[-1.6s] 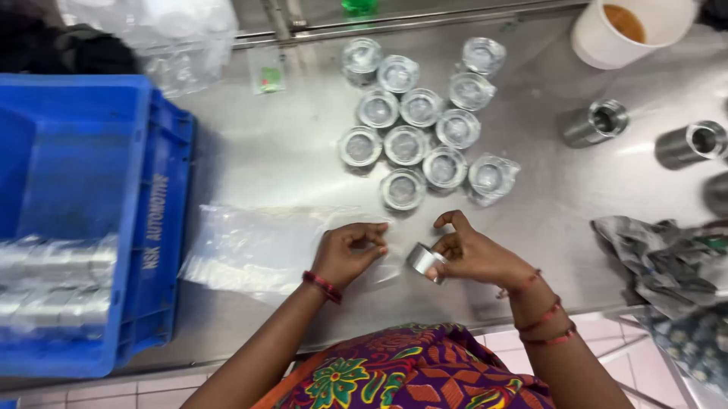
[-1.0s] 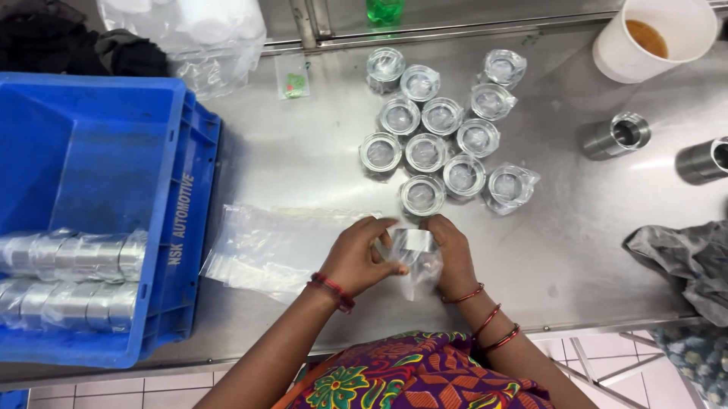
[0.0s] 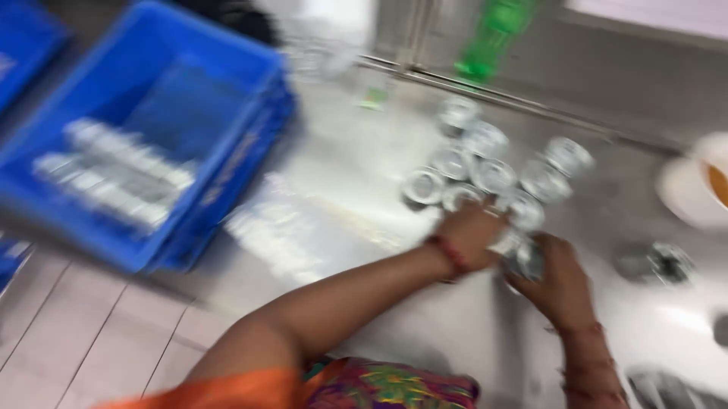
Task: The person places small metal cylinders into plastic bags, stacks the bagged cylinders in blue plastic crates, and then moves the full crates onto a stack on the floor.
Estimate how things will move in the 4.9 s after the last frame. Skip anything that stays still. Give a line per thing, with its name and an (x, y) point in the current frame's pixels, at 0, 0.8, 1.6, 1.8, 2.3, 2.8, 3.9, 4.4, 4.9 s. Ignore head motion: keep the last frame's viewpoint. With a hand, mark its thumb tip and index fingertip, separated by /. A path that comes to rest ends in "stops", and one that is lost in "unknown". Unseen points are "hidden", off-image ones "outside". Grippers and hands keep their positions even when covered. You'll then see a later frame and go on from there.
metal cylinder: (527, 259) (472, 251) hidden hidden hidden hidden hidden hidden hidden
stack of bagged metal cylinders: (508, 244) (417, 232) (198, 140) (189, 133) (120, 53) stops
stack of bagged metal cylinders: (461, 197) (461, 197) (461, 197) (461, 197) (461, 197) (463, 174) (515, 223) (313, 145) (199, 99)
left hand: (499, 256)/(510, 212) (413, 250)/(422, 198) (224, 112)/(232, 118) (227, 112)/(230, 120) (278, 132)/(287, 103) (448, 198)/(451, 160) (483, 232)/(507, 220) (304, 175)/(319, 109) (207, 132)/(252, 90)
right hand: (507, 276)/(538, 236) (430, 270)/(468, 213) (235, 113)/(243, 129) (204, 92)/(234, 107) (491, 204)/(533, 181) (468, 170)/(492, 138) (503, 237)/(540, 210) (327, 183)/(365, 123) (208, 139)/(232, 86)

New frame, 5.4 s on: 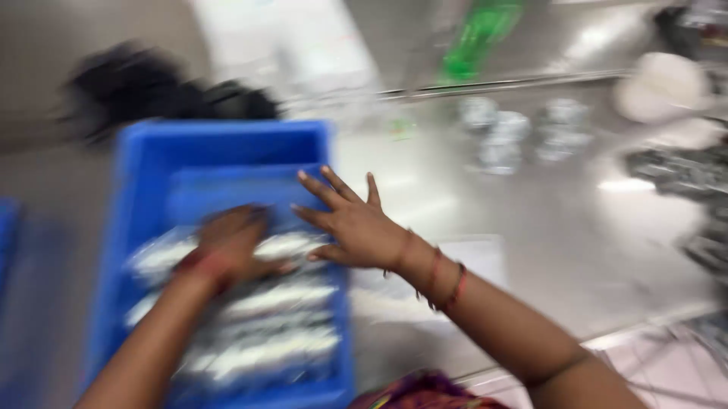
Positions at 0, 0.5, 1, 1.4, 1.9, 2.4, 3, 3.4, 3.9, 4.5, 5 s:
stack of bagged metal cylinders: (284, 250) (280, 271) stops
stack of bagged metal cylinders: (562, 142) (524, 132) (528, 133) (531, 148) (523, 166) (507, 165) (259, 198) (250, 218) (212, 233) (124, 262) (124, 262)
metal cylinder: hidden hidden hidden hidden hidden (511, 183) (511, 183) (511, 183) (511, 183) (511, 183) (463, 261)
left hand: (290, 271)/(264, 214) (485, 189)/(462, 131) (478, 159)/(481, 138) (468, 165)/(482, 135) (489, 179)/(471, 139) (464, 185)/(445, 140) (230, 156)/(236, 155) (251, 180)/(250, 189) (252, 191)/(244, 194) (283, 268)/(280, 236) (436, 281)/(428, 277)
right hand: (336, 252)/(344, 227) (499, 144)/(531, 113) (507, 152)/(507, 120) (512, 168)/(511, 137) (500, 185)/(502, 155) (485, 184)/(479, 146) (274, 168)/(268, 162) (286, 198)/(285, 182) (227, 195)/(238, 193) (492, 226)/(502, 202) (483, 284)/(480, 238)

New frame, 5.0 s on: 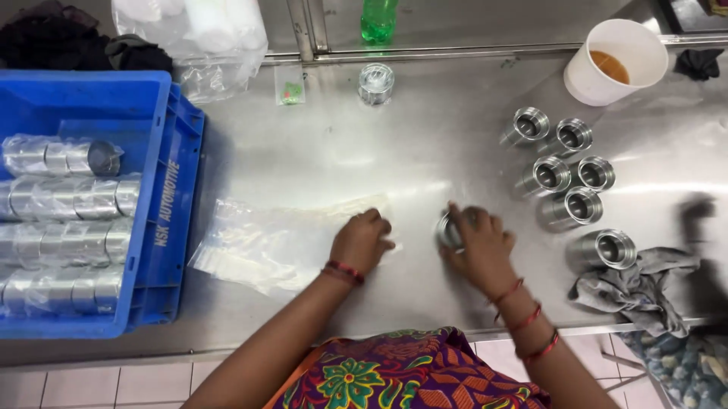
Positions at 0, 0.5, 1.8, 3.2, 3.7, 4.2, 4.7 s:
metal cylinder: (453, 229) (434, 237) (497, 192) stops
metal cylinder: (549, 175) (549, 175) (549, 175) (536, 265) (455, 256) (472, 250) (461, 255)
clear plastic bag: (370, 222) (424, 243) (484, 190) (484, 190) (484, 190) hidden hidden
clear plastic bag: hidden hidden hidden (412, 251) (431, 256) (474, 269) (453, 258)
left hand: (391, 241)/(386, 237) (419, 240)/(420, 232) (405, 268)/(398, 264) (425, 268)/(416, 255) (430, 247)/(431, 238) (453, 252)/(456, 249) (440, 260)/(439, 244)
right hand: (442, 253)/(450, 208) (450, 238)/(457, 215) (510, 223)/(517, 203) (580, 306)/(520, 227) (461, 261)/(468, 243) (455, 258)/(461, 238) (444, 271)/(455, 256)

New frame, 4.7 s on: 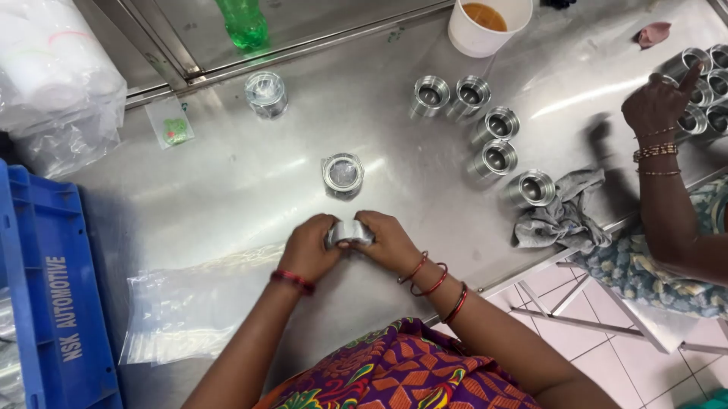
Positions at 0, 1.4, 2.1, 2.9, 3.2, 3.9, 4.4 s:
metal cylinder: (349, 233) (300, 204) stops
metal cylinder: (496, 158) (295, 271) (316, 262) (346, 181) stops
metal cylinder: (533, 189) (533, 189) (533, 189) (432, 218) (322, 279) (200, 298) (253, 268)
clear plastic bag: (349, 236) (341, 197) (341, 197) hidden hidden hidden hidden
clear plastic bag: hidden (298, 279) (331, 256) (364, 184) (364, 184) hidden hidden
clear plastic bag: hidden hidden hidden (301, 274) (303, 268) (298, 276) (312, 250)
left hand: (341, 241)/(335, 226) (306, 257)/(309, 246) (328, 258)/(324, 246) (308, 268)/(308, 268) (313, 263)/(312, 264) (290, 261)/(287, 251) (314, 257)/(303, 233)
right hand: (348, 251)/(355, 232) (346, 249)/(341, 225) (336, 273)/(336, 251) (443, 232)/(444, 190) (367, 280)/(352, 236) (301, 255)/(302, 231) (324, 254)/(323, 236)

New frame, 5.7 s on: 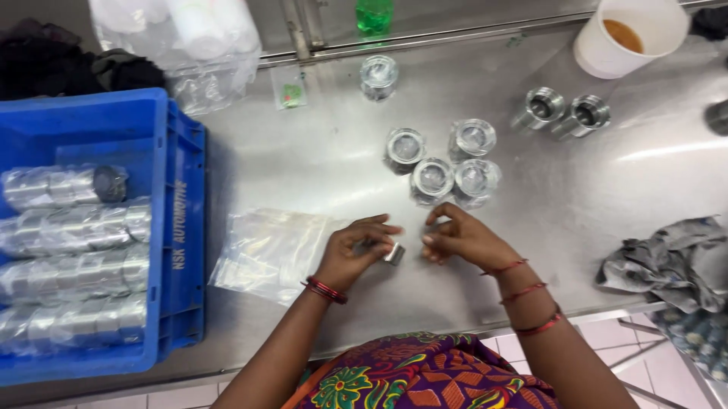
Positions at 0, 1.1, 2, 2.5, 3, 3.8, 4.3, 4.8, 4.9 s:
metal cylinder: (395, 252) (412, 237) (367, 259) (336, 278) (542, 285) (517, 261) (538, 180) (499, 163) (499, 163)
metal cylinder: (541, 108) (541, 108) (541, 108) (541, 108) (541, 108) (541, 108) (541, 108) (557, 147) (527, 195)
clear plastic bag: (392, 259) (395, 273) (389, 284) (374, 251) (423, 281) (418, 254) (487, 206) (473, 188) hidden
left hand: (390, 250)/(392, 243) (400, 258)/(390, 235) (398, 240)/(401, 235) (369, 247)/(367, 244) (399, 273)/(407, 262) (417, 266)/(417, 241) (401, 287)/(403, 277) (394, 256)/(391, 252) (398, 254)/(394, 249)
right hand: (429, 243)/(428, 231) (440, 241)/(431, 219) (411, 250)/(399, 232) (395, 266)/(377, 220) (416, 275)/(416, 255) (431, 258)/(438, 244) (489, 223)/(529, 149) (552, 175)/(552, 133) (521, 228)/(517, 181)

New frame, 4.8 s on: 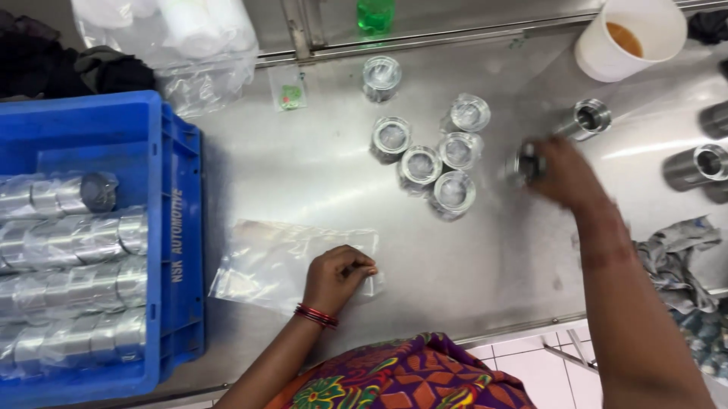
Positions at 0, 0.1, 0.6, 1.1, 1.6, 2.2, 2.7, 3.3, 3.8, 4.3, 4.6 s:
metal cylinder: (453, 193) (453, 193) (453, 193) (453, 193) (453, 193) (453, 193) (453, 193) (453, 193) (476, 227) (526, 199) (535, 198)
metal cylinder: (526, 165) (496, 215) (442, 236) (394, 254) (360, 208) (360, 208) (360, 208) (360, 208) (371, 200) hidden hidden
metal cylinder: (586, 118) (586, 118) (586, 118) (586, 118) (586, 118) (469, 236) (427, 249) (372, 266) (459, 220) (483, 208) (488, 204)
clear plastic bag: (358, 261) (364, 262) (408, 279) (392, 266) (360, 211) (360, 211) (360, 211) (360, 211) (371, 202) hidden hidden
clear plastic bag: hidden hidden hidden hidden hidden (364, 265) (406, 293) (379, 263) (457, 220) hidden hidden
left hand: (373, 269)/(370, 265) (377, 266)/(373, 261) (412, 259)/(410, 255) (381, 253)/(382, 241) (340, 281)/(336, 279) (370, 269)/(370, 267) (396, 279)/(394, 270) (373, 261)/(368, 249) (382, 223)/(374, 177) (436, 174)/(447, 136) (436, 182)/(438, 155)
right hand: (527, 185)/(526, 143) (497, 238)/(493, 192) (412, 280)/(395, 234) (403, 275)/(396, 246) (436, 209)/(440, 181) (470, 262)/(463, 213) (393, 321)/(372, 266) (385, 282)/(373, 250) (447, 227)/(478, 200) (463, 222)/(477, 182) (469, 218)/(480, 180)

